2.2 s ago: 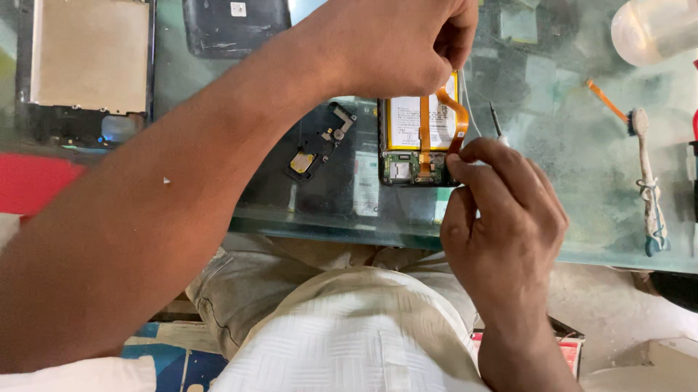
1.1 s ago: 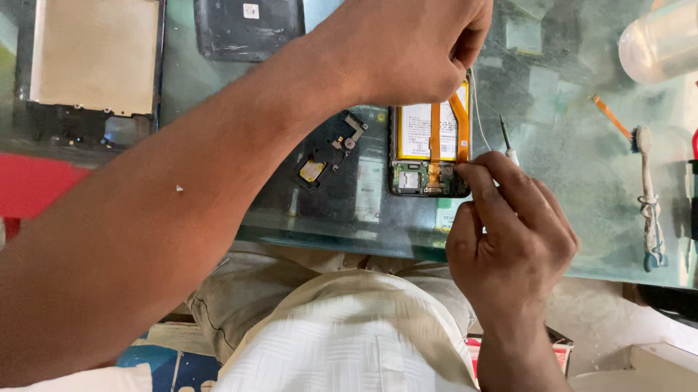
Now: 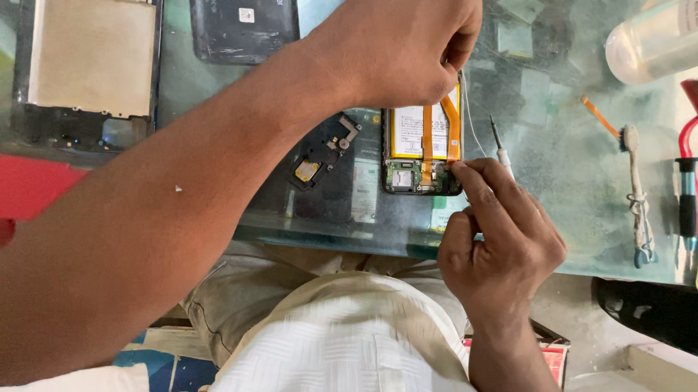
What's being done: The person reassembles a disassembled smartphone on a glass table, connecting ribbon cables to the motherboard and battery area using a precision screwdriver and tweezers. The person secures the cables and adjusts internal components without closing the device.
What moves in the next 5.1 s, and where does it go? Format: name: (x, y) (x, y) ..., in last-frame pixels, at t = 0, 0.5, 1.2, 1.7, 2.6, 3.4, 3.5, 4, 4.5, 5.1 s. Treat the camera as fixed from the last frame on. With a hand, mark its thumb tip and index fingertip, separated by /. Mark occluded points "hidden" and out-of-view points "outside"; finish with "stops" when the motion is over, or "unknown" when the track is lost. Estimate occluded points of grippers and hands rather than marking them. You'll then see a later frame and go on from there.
wide bent orange ribbon cable: (452, 117) (453, 116) (455, 116) (454, 114) (451, 110) (563, 73) (564, 92) (514, 90) (478, 98) (447, 113)
left hand: (436, 68)/(438, 64) (439, 64)/(440, 65) (442, 65)/(445, 60) (435, 61)/(437, 64) (436, 66)/(437, 64) (487, 67)/(486, 56) (490, 82)/(488, 71) (505, 103)/(537, 66) (485, 47)/(475, 54) (445, 50)/(435, 53)
right hand: (476, 213)/(461, 168) (471, 210)/(456, 164) (470, 209)/(458, 165) (470, 219)/(460, 166) (462, 219)/(455, 163) (524, 184)/(564, 145) (514, 147)/(551, 110) (456, 123)/(452, 144) (491, 147)/(498, 126) (462, 166)/(467, 146)

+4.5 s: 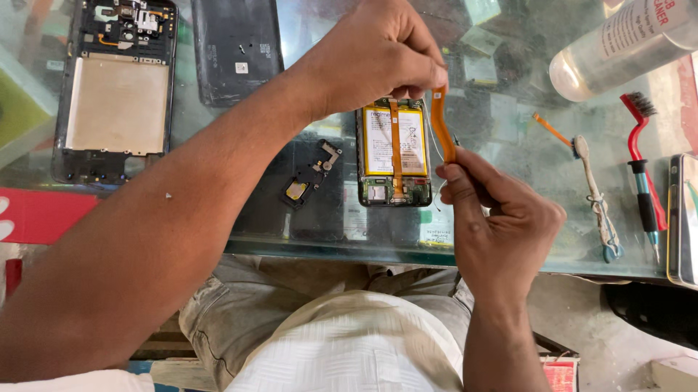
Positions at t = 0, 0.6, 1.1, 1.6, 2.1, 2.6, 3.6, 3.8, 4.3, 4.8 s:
wide bent orange ribbon cable: (440, 124) (416, 138) (409, 143) (411, 143) stops
left hand: (439, 83)/(433, 88) (410, 86)/(402, 89) (403, 91)/(395, 95) (392, 88)/(407, 88) (391, 96)/(404, 95) (405, 106)/(397, 104) (395, 95)/(401, 96) (392, 100)/(399, 102) (394, 100)/(401, 102) (398, 104)/(389, 99)
right hand: (455, 163)/(459, 146) (433, 181)/(435, 164) (433, 184)/(432, 169) (438, 186)/(437, 173) (441, 184)/(442, 171) (439, 186)/(439, 172) stops

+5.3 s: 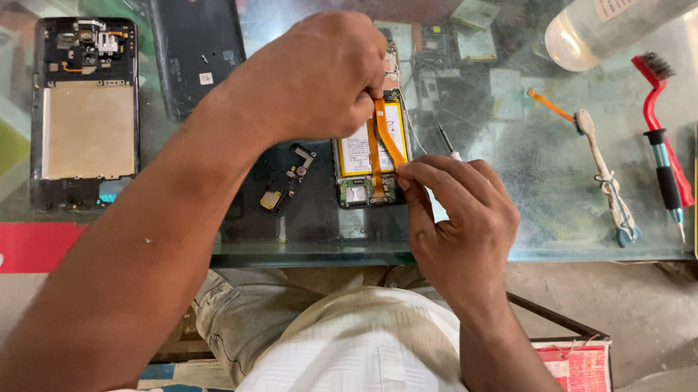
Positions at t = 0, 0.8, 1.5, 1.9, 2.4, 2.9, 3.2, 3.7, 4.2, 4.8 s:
white toothbrush wrapped with cord: (605, 177) (605, 177) (605, 177) (605, 177) (605, 177) (605, 177) (605, 177) (605, 177) (607, 166) (609, 149)
left hand: (364, 93)/(363, 92) (369, 121)/(353, 93) (364, 116)/(351, 95) (371, 121)/(356, 95) (373, 118)/(354, 92) (374, 122)/(355, 100) (368, 110)/(358, 95) (303, 56)/(289, 57) (312, 164)/(303, 162) (310, 158)/(301, 158)
right hand: (413, 181)/(406, 168) (422, 198)/(397, 168) (425, 202)/(398, 176) (423, 207)/(398, 183) (424, 208)/(395, 180) (430, 211)/(396, 173) (433, 207)/(402, 163) (531, 254)/(557, 238) (574, 138)/(595, 113) (591, 149)/(611, 134)

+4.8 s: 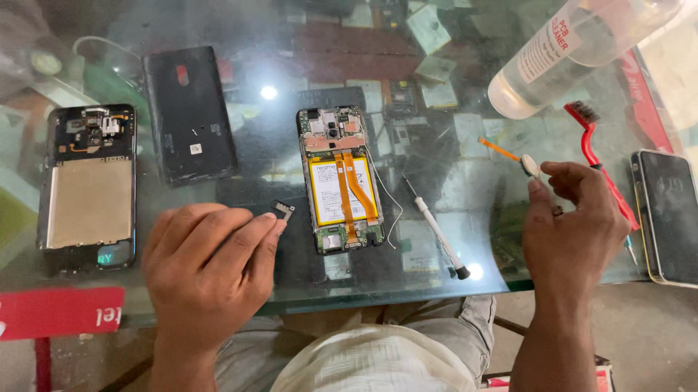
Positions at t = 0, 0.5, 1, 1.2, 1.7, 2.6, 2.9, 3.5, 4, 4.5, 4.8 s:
narrow straight orange ribbon cable: (501, 150) (504, 157) (502, 153) (500, 148) (448, 203) (327, 203) (337, 202) (339, 190) (338, 194) (324, 197) (322, 197)
white toothbrush wrapped with cord: (542, 192) (537, 211) stops
left hand: (276, 221)/(267, 223) (276, 222)/(266, 225) (272, 223)/(260, 227) (267, 225)/(257, 228) (266, 229)/(254, 230) (314, 176)/(327, 167) (319, 179)/(323, 164) (313, 163)/(317, 151) (310, 170)/(322, 159) (310, 172)/(313, 159) (311, 171)/(313, 158)
right hand: (537, 187)/(550, 174) (540, 176)/(544, 158) (530, 176)/(539, 170) (529, 171)/(539, 169) (449, 263)/(460, 251) (346, 257)/(341, 240) (346, 255)/(336, 236) (344, 247)/(346, 225) (358, 238)/(355, 221) (349, 237)/(349, 229) (344, 235)/(366, 235)

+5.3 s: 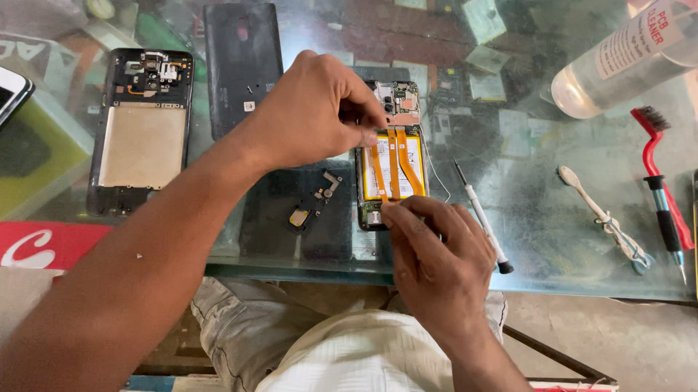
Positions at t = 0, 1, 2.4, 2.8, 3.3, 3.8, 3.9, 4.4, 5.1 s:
left hand: (374, 136)/(379, 123) (367, 138)/(375, 128) (366, 144)/(378, 135) (368, 141)/(362, 138) (374, 143)/(364, 145) (371, 141)/(368, 141) (372, 142)/(370, 140) (370, 141)/(375, 136) (374, 140)/(378, 134)

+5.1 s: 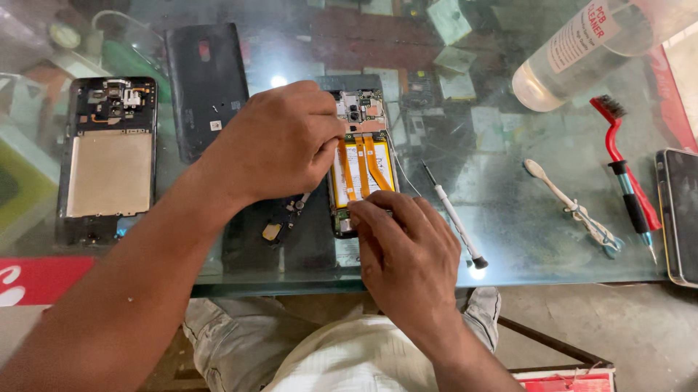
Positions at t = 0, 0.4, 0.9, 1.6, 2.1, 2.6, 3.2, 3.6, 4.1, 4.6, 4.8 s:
narrow straight orange ribbon cable: (347, 171) (347, 171) (346, 188) (368, 182) (359, 180) (351, 168) (347, 164) (348, 165) (348, 168) stops
left hand: (333, 143)/(337, 137) (333, 141)/(336, 135) (345, 131)/(356, 112) (378, 195)/(385, 160) (367, 161)/(352, 133) (334, 116)/(341, 104) (340, 120)/(347, 115) (342, 121)/(344, 117) (334, 124)/(339, 122) stops
right hand: (361, 225)/(357, 206) (364, 226)/(359, 206) (388, 217)/(383, 202) (367, 225)/(391, 211) (362, 229)/(364, 208) (363, 212)/(358, 191) (360, 212)/(354, 190) (358, 212)/(354, 189) (361, 223)/(349, 190) (361, 226)/(350, 196) (365, 223)/(354, 201)

